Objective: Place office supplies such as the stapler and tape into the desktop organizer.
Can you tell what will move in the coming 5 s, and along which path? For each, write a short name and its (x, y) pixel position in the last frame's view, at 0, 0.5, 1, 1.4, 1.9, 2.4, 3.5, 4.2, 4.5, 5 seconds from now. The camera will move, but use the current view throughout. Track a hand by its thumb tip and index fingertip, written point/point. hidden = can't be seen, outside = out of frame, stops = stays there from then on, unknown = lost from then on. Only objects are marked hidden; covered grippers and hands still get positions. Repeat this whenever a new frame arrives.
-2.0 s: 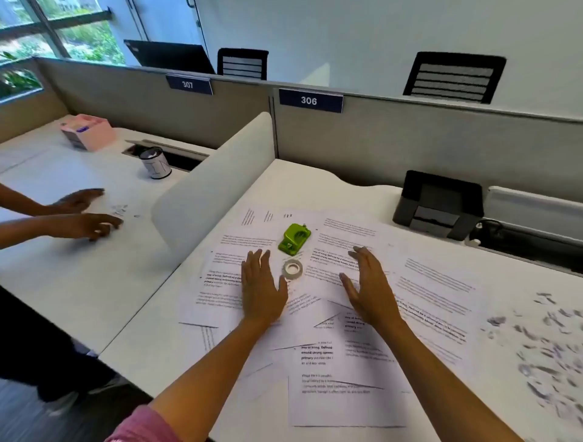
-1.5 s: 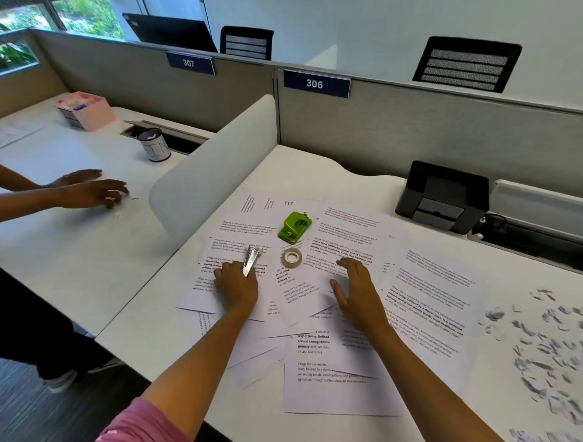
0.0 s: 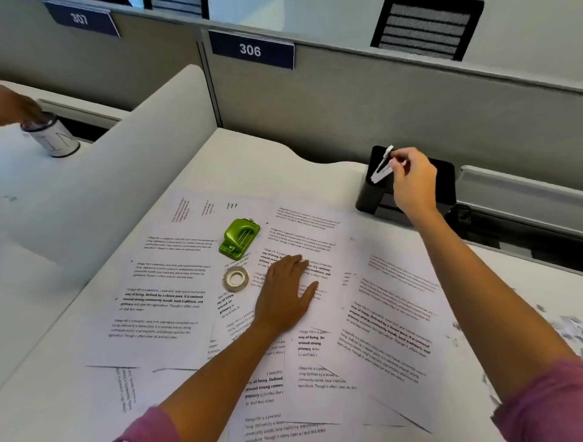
small silver stapler: (383, 166) (378, 177) (375, 183) stops
green hole punch: (239, 238) (239, 238) (246, 230) (247, 229) (297, 220) (402, 137) (392, 146) (386, 153) stops
roll of tape: (236, 279) (236, 279) (236, 279) (236, 279) (236, 279) (236, 279) (236, 279) (236, 279) (236, 279) (251, 269)
left hand: (315, 280)/(305, 258) (311, 279)/(305, 259) (260, 243)/(235, 223) (244, 229)/(234, 231) (297, 225)/(289, 216) (236, 234)/(236, 219) (235, 232)/(235, 218) (232, 230)/(234, 218) stops
right hand: (397, 160)/(393, 157) (392, 179)/(388, 172) (362, 218)/(359, 210) (319, 241)/(315, 231) (304, 217)/(306, 210) (401, 142)/(411, 128) (392, 153)/(396, 139) (324, 197)/(324, 188) (236, 273)/(249, 253) (242, 281)/(256, 260)

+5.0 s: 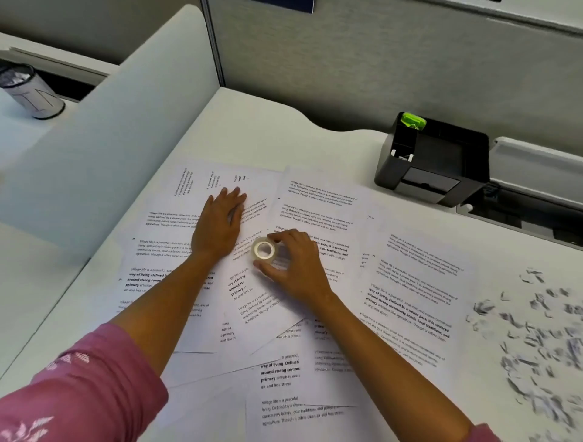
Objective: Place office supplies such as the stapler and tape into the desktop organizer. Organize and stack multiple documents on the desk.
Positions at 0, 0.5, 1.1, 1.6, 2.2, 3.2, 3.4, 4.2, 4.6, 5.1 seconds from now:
roll of tape: (264, 250) (430, 161) (443, 158) stops
printed paper sheet: (312, 228) (312, 228) (312, 228) (316, 239) (318, 243) (301, 218) (332, 265) (338, 308) (337, 308) (365, 307)
printed paper sheet: (412, 299) (412, 299) (412, 299) (411, 296) (418, 311) (399, 307) (406, 306) hidden hidden hidden
printed paper sheet: (164, 269) (164, 269) (164, 269) (164, 269) (164, 269) (164, 269) (164, 269) (164, 271) (173, 271) (283, 306)
left hand: (239, 206)/(243, 194) (240, 207)/(243, 193) (248, 204)/(241, 184) (314, 251)/(264, 211) (314, 256)/(261, 225) (255, 216)/(253, 208) (283, 256)/(280, 250) (235, 283)/(188, 265) (216, 289)/(200, 268) (331, 324)/(319, 280)
right hand: (256, 263)/(270, 241) (420, 166)/(441, 156) (428, 202)/(443, 191) (386, 298)/(429, 283) (415, 336)/(482, 336) (452, 338)/(454, 328) (427, 328)/(425, 321) (388, 328)/(395, 321) (386, 328)/(393, 323) (395, 321)/(394, 327)

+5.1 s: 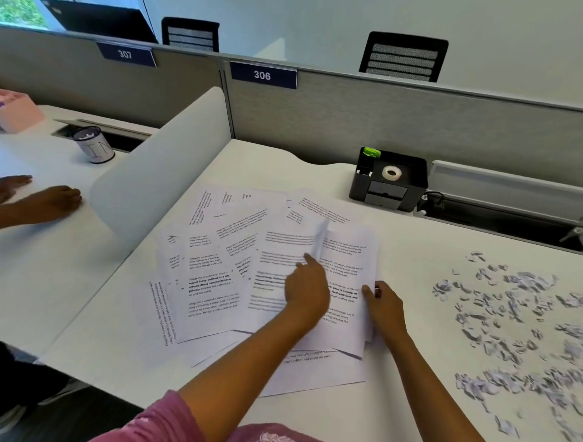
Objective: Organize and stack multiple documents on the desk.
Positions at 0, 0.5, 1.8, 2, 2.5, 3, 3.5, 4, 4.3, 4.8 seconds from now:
printed paper sheet: (281, 273) (333, 280) (341, 234) (342, 248) (382, 248) (401, 244) (431, 238) (409, 259) (413, 257) (405, 254)
printed paper sheet: (241, 239) (241, 239) (241, 239) (241, 239) (266, 244) (273, 245) (325, 273) (349, 297) (348, 296) (337, 271)
left hand: (316, 283)/(307, 251) (327, 269)/(307, 249) (317, 237)/(310, 226) (290, 234)/(281, 233) (265, 259)/(207, 246) (262, 259)/(230, 255) (306, 278)/(296, 266) (328, 291)/(300, 273) (324, 286)/(296, 272) (307, 258)/(296, 254)
right hand: (366, 284)/(367, 292) (364, 284)/(367, 278) (355, 258)/(359, 243) (364, 261)/(367, 255) (384, 270)/(386, 269) (392, 270)/(388, 270) (408, 266)/(395, 267) (395, 288)/(386, 288) (395, 289)/(387, 286) (399, 284)/(392, 280)

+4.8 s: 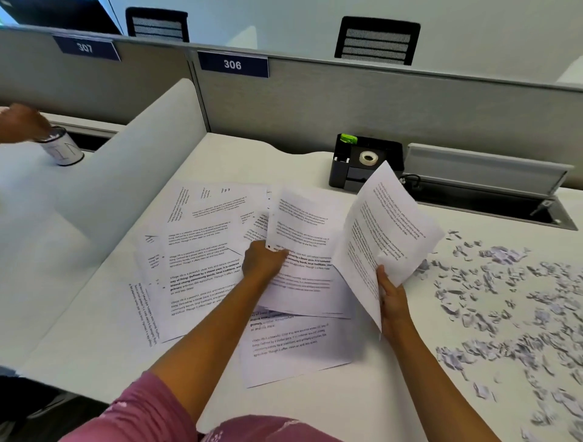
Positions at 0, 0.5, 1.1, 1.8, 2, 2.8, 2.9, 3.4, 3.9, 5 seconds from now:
printed paper sheet: (383, 237) (355, 248) (351, 252) (330, 276) (329, 289) hidden hidden hidden hidden hidden
printed paper sheet: (305, 255) (285, 228) (285, 216) (237, 162) (267, 199) (322, 279) (328, 279) (335, 233) (324, 230) (329, 224)
left hand: (288, 248)/(277, 245) (275, 229)/(264, 218) (268, 215)/(264, 211) (220, 185)/(210, 179) (244, 217)/(237, 210) (302, 275)/(289, 255) (302, 275)/(286, 255) (305, 230)/(305, 226) (305, 212)/(299, 199) (303, 177)/(305, 183)
right hand: (379, 267)/(372, 263) (367, 265)/(369, 263) (367, 268)/(370, 265) (350, 284)/(357, 274) (348, 284)/(354, 274) (352, 283)/(355, 270) (357, 280)/(360, 266) (348, 250)/(357, 236) (342, 230)/(355, 210) (370, 194)/(375, 183)

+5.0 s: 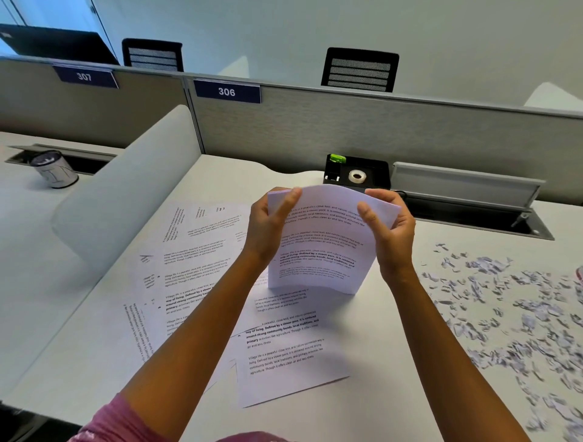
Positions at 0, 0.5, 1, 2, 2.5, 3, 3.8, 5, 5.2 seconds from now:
printed paper sheet: (323, 239) (324, 239) (321, 241) (344, 269) (344, 271) (367, 256) (362, 256) (360, 249) (350, 267)
printed paper sheet: (196, 284) (196, 284) (196, 284) (203, 291) (202, 287) (247, 304) (292, 334) (291, 256) (288, 253)
left hand: (297, 195)/(299, 201) (302, 233)/(293, 222) (298, 260)/(288, 254) (201, 288)/(137, 281) (195, 287)/(162, 288) (228, 300)/(217, 295) (271, 330)/(245, 314) (279, 258)/(269, 254) (281, 271)/(267, 258)
right hand: (359, 210)/(364, 200) (338, 248)/(346, 230) (338, 264)/(339, 254) (363, 286)/(362, 281) (365, 288)/(365, 283) (376, 284)/(377, 279) (372, 285)/(373, 280) (377, 272)/(374, 270) (370, 285)/(367, 281)

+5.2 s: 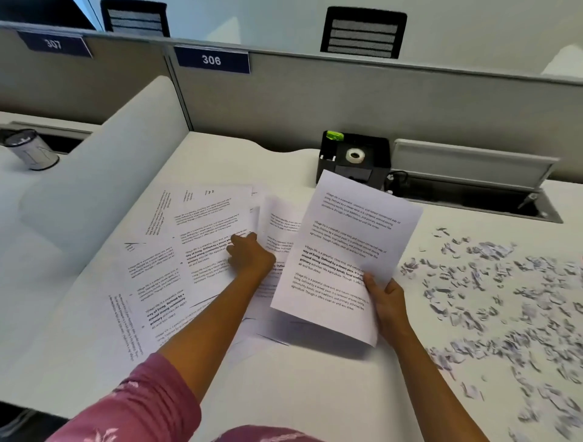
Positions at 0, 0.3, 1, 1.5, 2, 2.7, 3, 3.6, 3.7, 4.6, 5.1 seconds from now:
printed paper sheet: (344, 255) (344, 257) (348, 259) (336, 270) (348, 280) hidden hidden hidden hidden hidden hidden
printed paper sheet: (278, 242) (279, 242) (271, 249) (233, 198) (276, 243) (322, 294) (329, 272) (314, 225) (313, 235) (307, 233) (315, 231)
left hand: (272, 259)/(258, 245) (272, 260)/(256, 243) (261, 241)/(250, 236) (193, 199)/(195, 212) (239, 237)/(241, 238) (299, 274)/(291, 262) (304, 249)/(291, 242) (292, 213)/(284, 196) (295, 218)/(284, 200) (259, 176)/(277, 193) (296, 239)/(286, 217)
right hand: (365, 275)/(362, 269) (365, 277)/(363, 272) (367, 279)/(366, 272) (360, 281)/(359, 274) (346, 283)/(346, 275) (352, 277)/(354, 267) (359, 261)/(359, 250) (337, 226)/(345, 208) (334, 228)/(342, 210) (367, 187)/(350, 208) (328, 247)/(338, 224)

